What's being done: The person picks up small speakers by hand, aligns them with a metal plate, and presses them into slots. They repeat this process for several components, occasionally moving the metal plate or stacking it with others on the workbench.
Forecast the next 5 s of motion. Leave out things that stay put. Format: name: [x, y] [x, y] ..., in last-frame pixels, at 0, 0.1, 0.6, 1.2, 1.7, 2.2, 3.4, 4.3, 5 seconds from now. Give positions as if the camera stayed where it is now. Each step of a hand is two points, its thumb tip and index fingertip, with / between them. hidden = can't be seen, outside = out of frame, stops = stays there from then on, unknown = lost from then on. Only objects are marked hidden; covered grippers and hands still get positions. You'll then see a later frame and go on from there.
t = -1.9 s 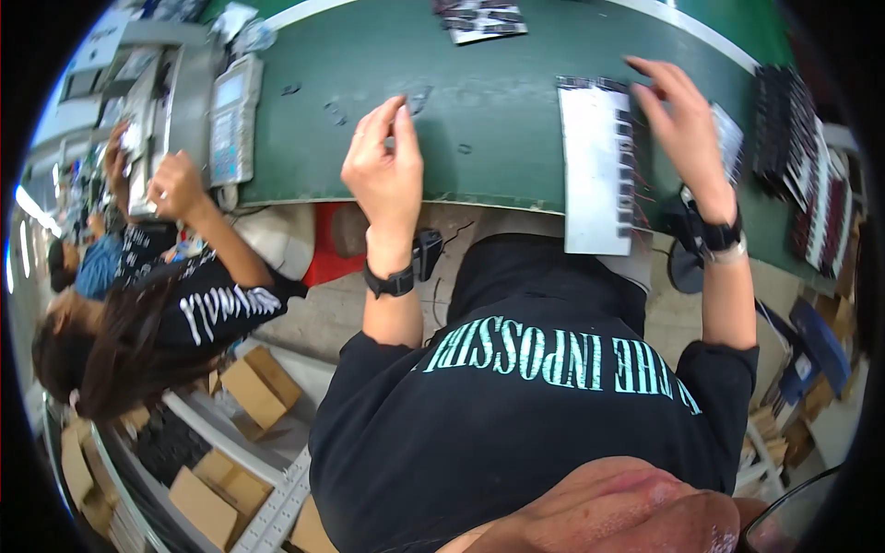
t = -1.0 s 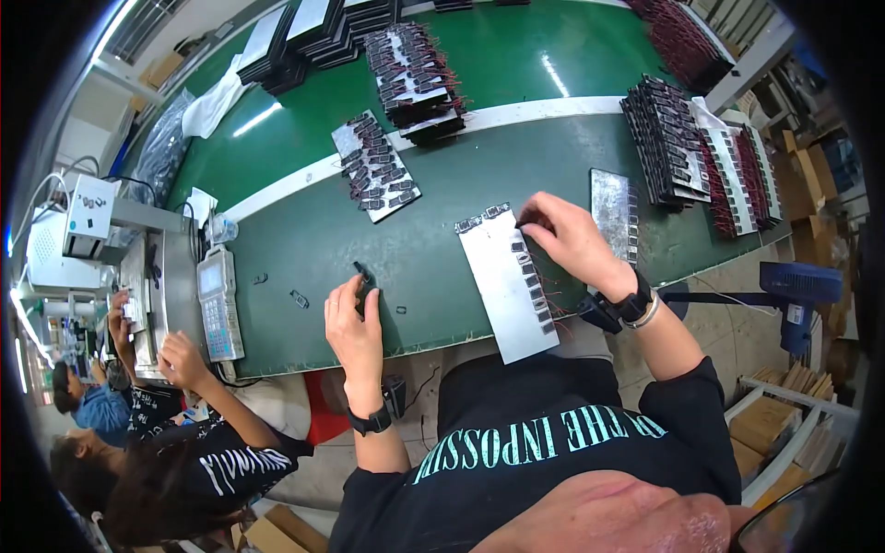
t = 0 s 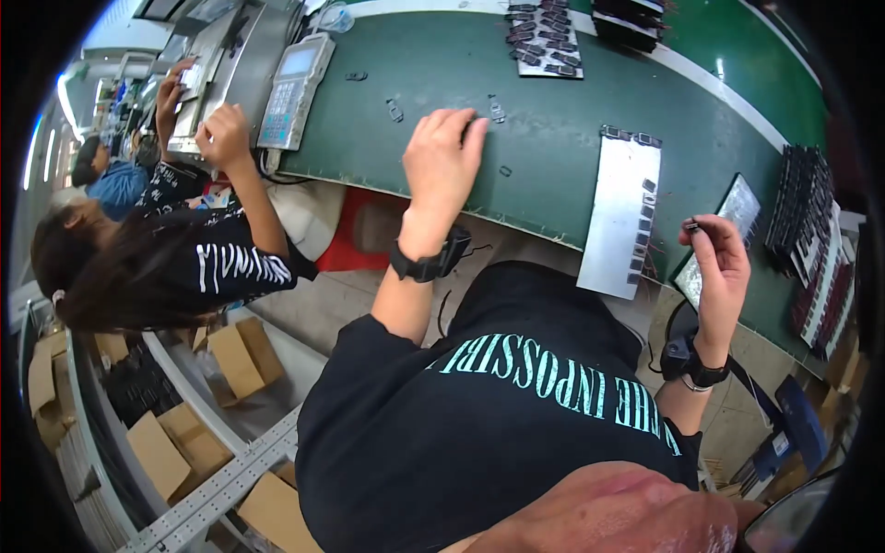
black plastic speaker housing: [495, 109] [495, 109] [565, 109] [667, 176] [624, 182] [620, 192] [616, 190] [618, 187] [612, 179]
small wired speaker: [690, 227] [684, 221] [658, 195] [662, 182] [624, 185] [619, 197] [616, 194] [618, 190] [612, 182]
left hand: [479, 125]/[469, 117] [487, 129]/[471, 122] [554, 127]/[547, 108] [650, 180]/[652, 157] [612, 188]/[617, 169] [607, 198]/[617, 184] unknown
right hand: [691, 235]/[689, 219] [689, 229]/[686, 214] [680, 206]/[675, 191] [685, 195]/[680, 185] [641, 192]/[636, 183] [632, 201]/[628, 188] [628, 203]/[630, 189] [627, 200]/[627, 184] [630, 196]/[632, 181]

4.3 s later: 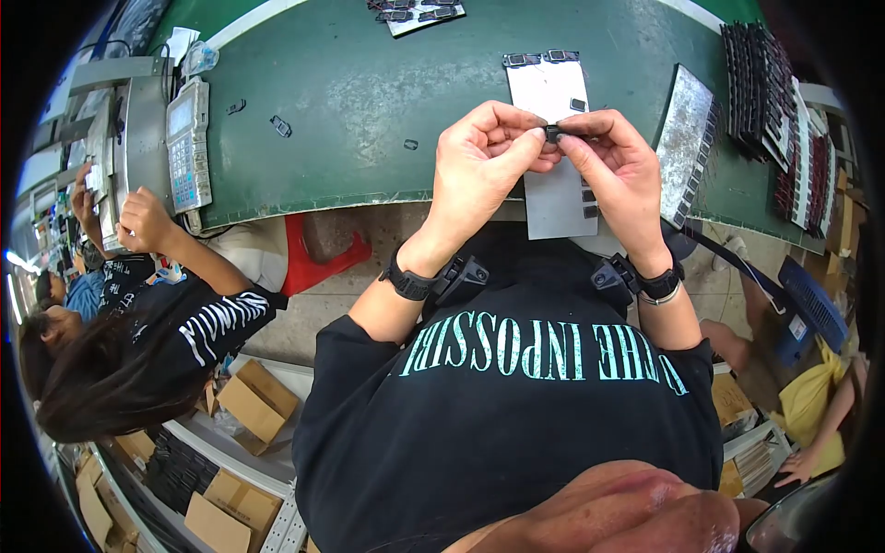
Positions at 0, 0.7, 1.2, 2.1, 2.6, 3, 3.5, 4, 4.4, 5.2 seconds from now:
black plastic speaker housing: [550, 133] [541, 126] [549, 134] [541, 103] [556, 49] [576, 71] [570, 71] stops
black plastic speaker housing: [281, 126] [281, 126] [281, 126] [281, 126] [281, 126] [281, 126] [281, 126] [297, 119] [437, 105] [532, 119]
small wired speaker: [553, 133] [544, 126] [552, 134] [544, 103] [560, 49] [579, 72] [571, 72] [562, 71] stops
small wired speaker: [578, 105] [578, 105] [578, 105] [578, 105] [588, 105] [646, 108] [643, 134] [631, 141] [625, 124] [541, 121]
left hand: [536, 131]/[542, 124] [528, 125]/[533, 120] [537, 133]/[542, 122] [531, 107]/[528, 104] [547, 51]/[539, 49] [575, 72]/[573, 64] [521, 73]/[513, 66] [276, 150]/[265, 156] [413, 127]/[402, 114] [526, 140]/[525, 113]
right hand: [566, 145]/[561, 126] [569, 139]/[566, 122] [570, 135]/[563, 123] [599, 120]/[593, 91] [599, 108]/[598, 91] [658, 117]/[661, 108] [639, 142]/[637, 129] [636, 149]/[635, 136] [633, 133]/[630, 120] [560, 128]/[551, 110]

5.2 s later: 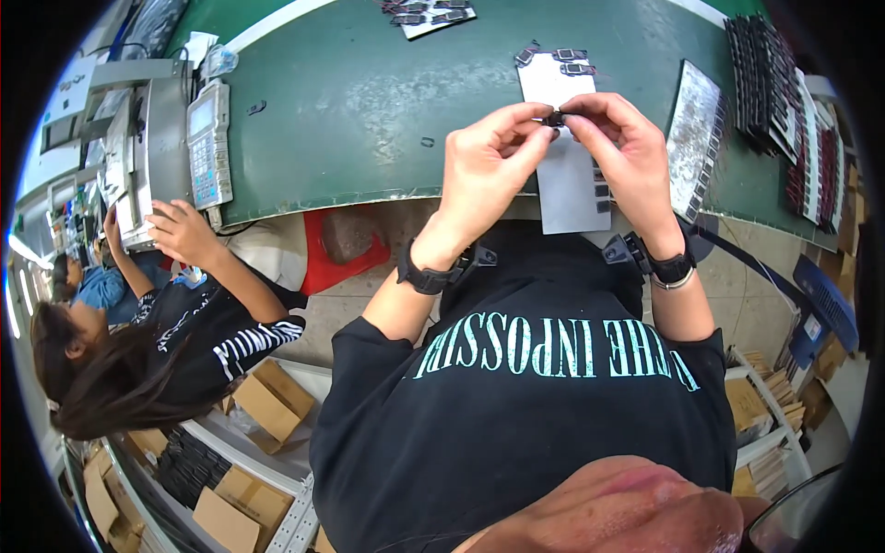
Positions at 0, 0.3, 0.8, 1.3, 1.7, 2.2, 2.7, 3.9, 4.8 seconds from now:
black plastic speaker housing: [550, 120] [553, 129] [558, 139] [561, 134] [562, 142] [522, 63] [514, 58] [565, 116] [511, 97]
small wired speaker: [559, 118] [561, 128] [565, 140] [569, 134] [571, 139] [606, 133] [612, 107] [594, 112] [564, 118]
assembled speaker in black housing: [527, 55] [527, 55] [527, 55] [527, 55] [527, 55] [527, 55] [549, 58] [538, 60] [538, 60]
left hand: [545, 136]/[544, 111] [548, 139]/[551, 117] [550, 146]/[555, 128] [554, 137]/[560, 122] [560, 139]/[563, 132] [544, 72]/[528, 52] [541, 69]/[536, 50] [558, 125]/[557, 115] [502, 102]/[510, 98]
right hand: [576, 124]/[568, 107] [578, 132]/[570, 119] [575, 141]/[565, 118] [582, 141]/[574, 127] [581, 145]/[576, 124] [624, 142]/[621, 128] [628, 114]/[628, 104] [608, 120]/[603, 105] [588, 128]/[578, 113]

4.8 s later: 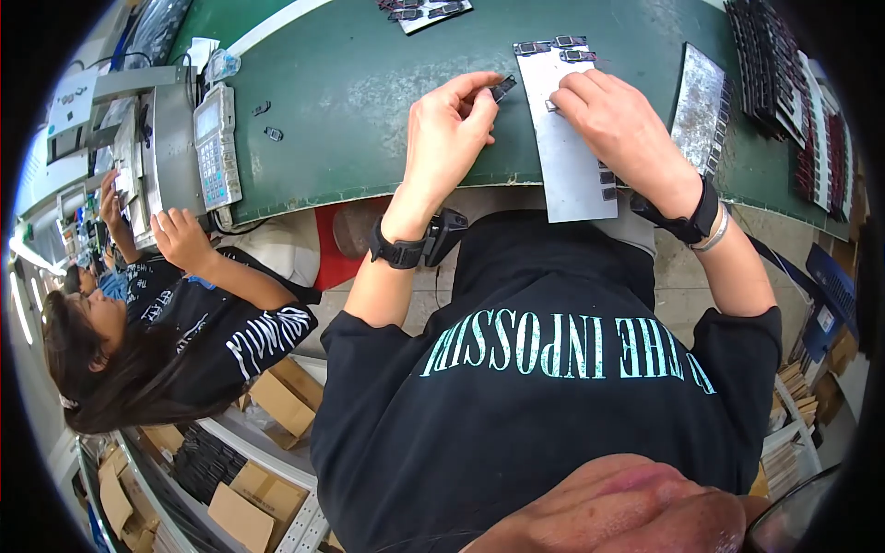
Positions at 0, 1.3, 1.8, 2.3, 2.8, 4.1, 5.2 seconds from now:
black plastic speaker housing: [503, 87] [528, 104] [546, 113] [546, 120] [552, 113] [536, 68] [536, 68]
small wired speaker: [552, 105] [537, 105] [549, 113] [549, 119] [554, 113] [532, 68] [532, 68]
small wired speaker: hidden hidden hidden hidden hidden [600, 127] [621, 115]
left hand: [487, 93]/[496, 88] [512, 109]/[514, 98] [532, 125]/[531, 103] [536, 133]/[536, 112] [541, 126]/[542, 112] [443, 97]/[432, 88] [430, 109]/[436, 88]
right hand: [578, 114]/[566, 98] [554, 111]/[545, 94] [558, 113]/[550, 105] [556, 118]/[550, 108] [557, 117]/[552, 103] [608, 128]/[610, 113] [633, 121]/[619, 103]

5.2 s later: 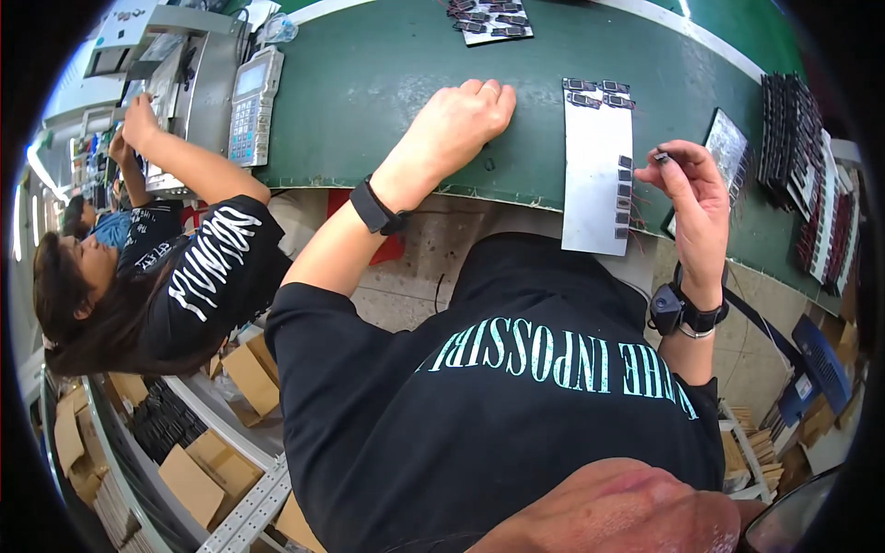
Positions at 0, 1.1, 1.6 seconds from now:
small wired speaker: [661, 158] [613, 136] [620, 147]
left hand: [492, 113]/[502, 96] [604, 149]/[602, 123] [606, 159]/[604, 132]
right hand: [670, 164]/[661, 147] [627, 144]/[622, 130] [631, 153]/[625, 140]

